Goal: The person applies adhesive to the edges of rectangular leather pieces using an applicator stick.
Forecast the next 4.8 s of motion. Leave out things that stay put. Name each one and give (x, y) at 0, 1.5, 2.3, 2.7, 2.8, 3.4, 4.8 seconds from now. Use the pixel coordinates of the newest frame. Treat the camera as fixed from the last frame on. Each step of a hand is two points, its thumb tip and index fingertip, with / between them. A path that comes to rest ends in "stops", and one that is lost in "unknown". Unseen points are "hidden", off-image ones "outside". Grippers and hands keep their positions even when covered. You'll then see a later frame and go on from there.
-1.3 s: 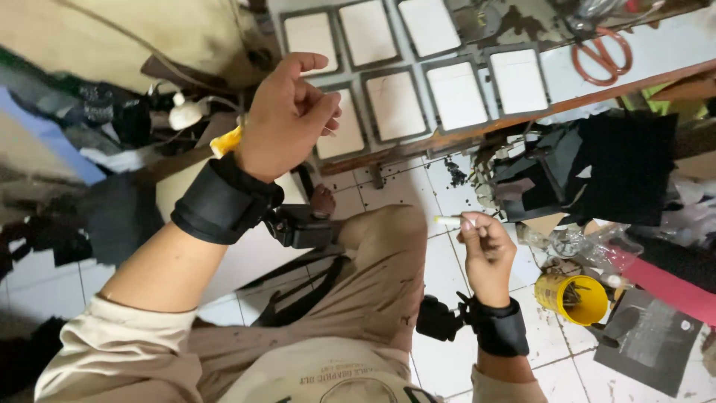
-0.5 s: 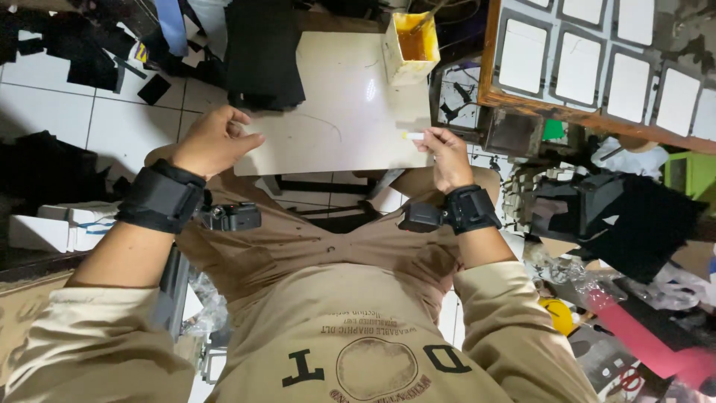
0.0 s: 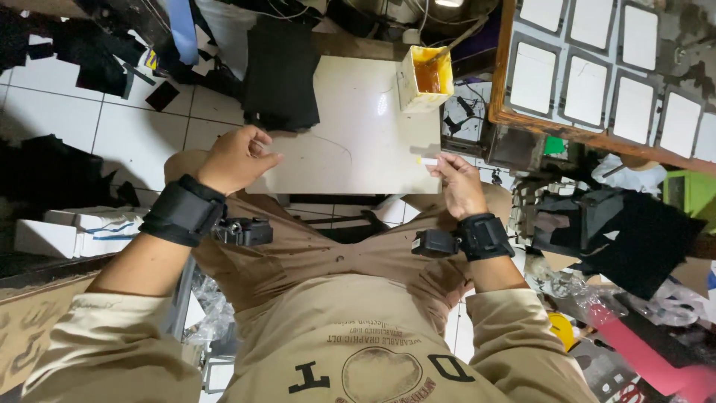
white glue applicator stick: (430, 161) (424, 74) (362, 131) (368, 130) (367, 132) (369, 175) (361, 146)
black leather rectangle with white panel: hidden (296, 62) (341, 164) (344, 168) (345, 168) (344, 167) (348, 174)
left hand: (280, 159)/(266, 144) (284, 93)/(281, 85) (342, 155)/(332, 141) (350, 162)/(331, 141) (350, 162)/(332, 141) (347, 161)/(330, 141) (351, 168)/(333, 146)
right hand: (441, 160)/(437, 157) (432, 64)/(432, 61) (371, 126)/(366, 116) (369, 131)/(366, 124) (367, 131)/(365, 125) (375, 171)/(370, 167) (366, 147)/(359, 140)

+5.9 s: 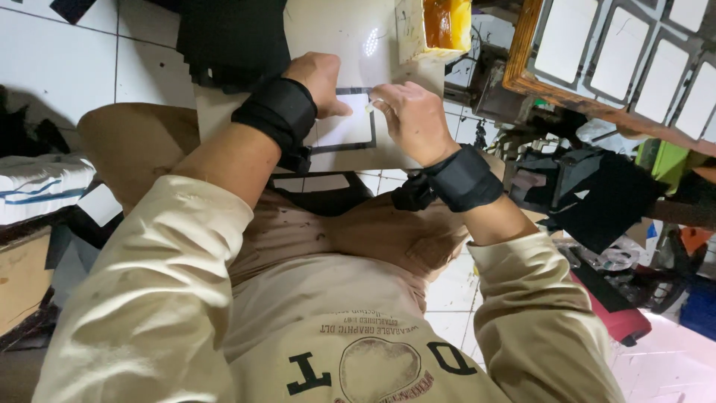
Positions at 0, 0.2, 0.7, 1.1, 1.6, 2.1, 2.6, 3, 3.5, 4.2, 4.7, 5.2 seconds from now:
white glue applicator stick: (374, 103) (373, 140) (376, 129) (376, 125) (375, 136) (462, 22) (457, 24) (450, 61) (401, 78) (378, 97) (385, 98) (375, 101)
black leather rectangle with white panel: (341, 120) (337, 116) (338, 114) (338, 112) (336, 110) (352, 96) (343, 104) (343, 105) (345, 110) stops
left hand: (346, 113)/(326, 83) (342, 108)/(322, 76) (343, 107)/(324, 74) (342, 104)/(322, 73) (338, 101)/(322, 73) (337, 91)/(330, 60) (339, 90)/(315, 66) (342, 94)/(312, 66) (349, 100)/(317, 69) stops
right hand: (379, 106)/(374, 97) (381, 141)/(374, 133) (387, 135)/(377, 126) (384, 133)/(375, 122) (393, 142)/(380, 132) (476, 13)/(472, 6) (470, 7)/(471, 2) (466, 38)/(461, 37) (413, 68)/(413, 59) (384, 90)/(382, 83) (389, 101)/(387, 96) (382, 98)/(376, 90)

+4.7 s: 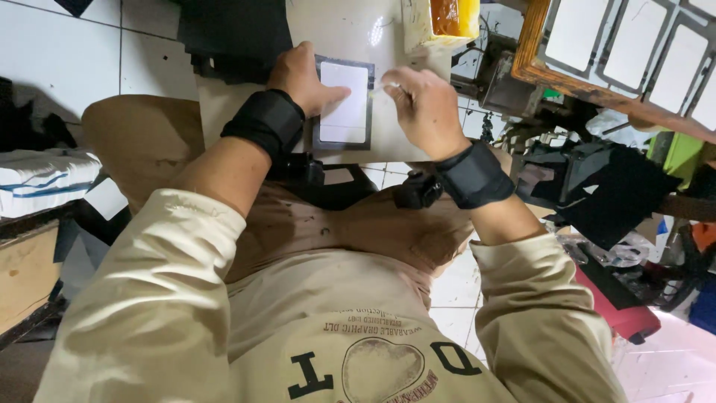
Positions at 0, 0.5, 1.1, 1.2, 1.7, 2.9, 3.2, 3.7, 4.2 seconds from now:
white glue applicator stick: (380, 87) (371, 91) (372, 103) (372, 87) (374, 71) (367, 133) (414, 99) (457, 9) (468, 18)
right hand: (385, 91)/(382, 85) (377, 88)/(371, 79) (379, 100)/(371, 89) (378, 90)/(370, 80) (378, 68)/(373, 62) (373, 139)/(369, 133) (424, 104)/(416, 93) outside (483, 1)/(482, 2)

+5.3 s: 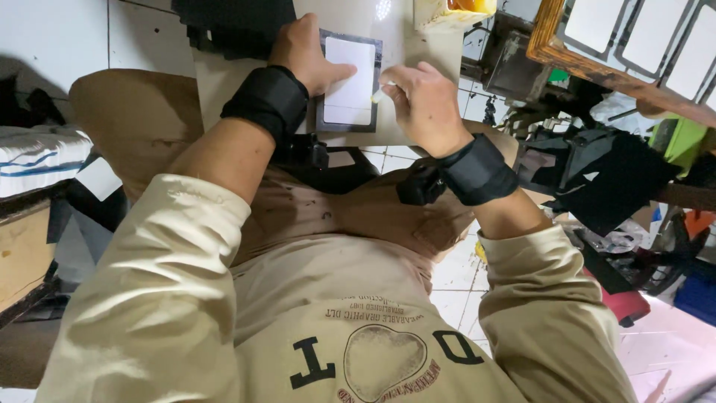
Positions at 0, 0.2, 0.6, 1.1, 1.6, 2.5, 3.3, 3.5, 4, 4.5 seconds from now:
white glue applicator stick: (381, 93) (380, 111) (384, 59) (374, 122) (382, 54) (394, 60) (378, 119) (439, 58) outside outside
black leather rectangle with white panel: (348, 82) (349, 80) (349, 85) (348, 78) (347, 81) (348, 84) (350, 74) (342, 68) (348, 54) (348, 74)
left hand: (352, 68)/(322, 30) (351, 67)/(320, 30) (350, 72)/(319, 37) (352, 64)/(327, 17) (350, 69)/(318, 34) (350, 71)/(320, 37) (352, 58)/(324, 28) (340, 47)/(319, 29) (338, 59)/(333, 40) (341, 73)/(321, 46)
right hand: (387, 89)/(384, 83) (386, 103)/(383, 99) (392, 58)/(389, 51) (386, 131)/(376, 121) (390, 50)/(388, 44) (394, 66)/(390, 58) (393, 123)/(382, 113) (448, 65)/(443, 53) outside outside

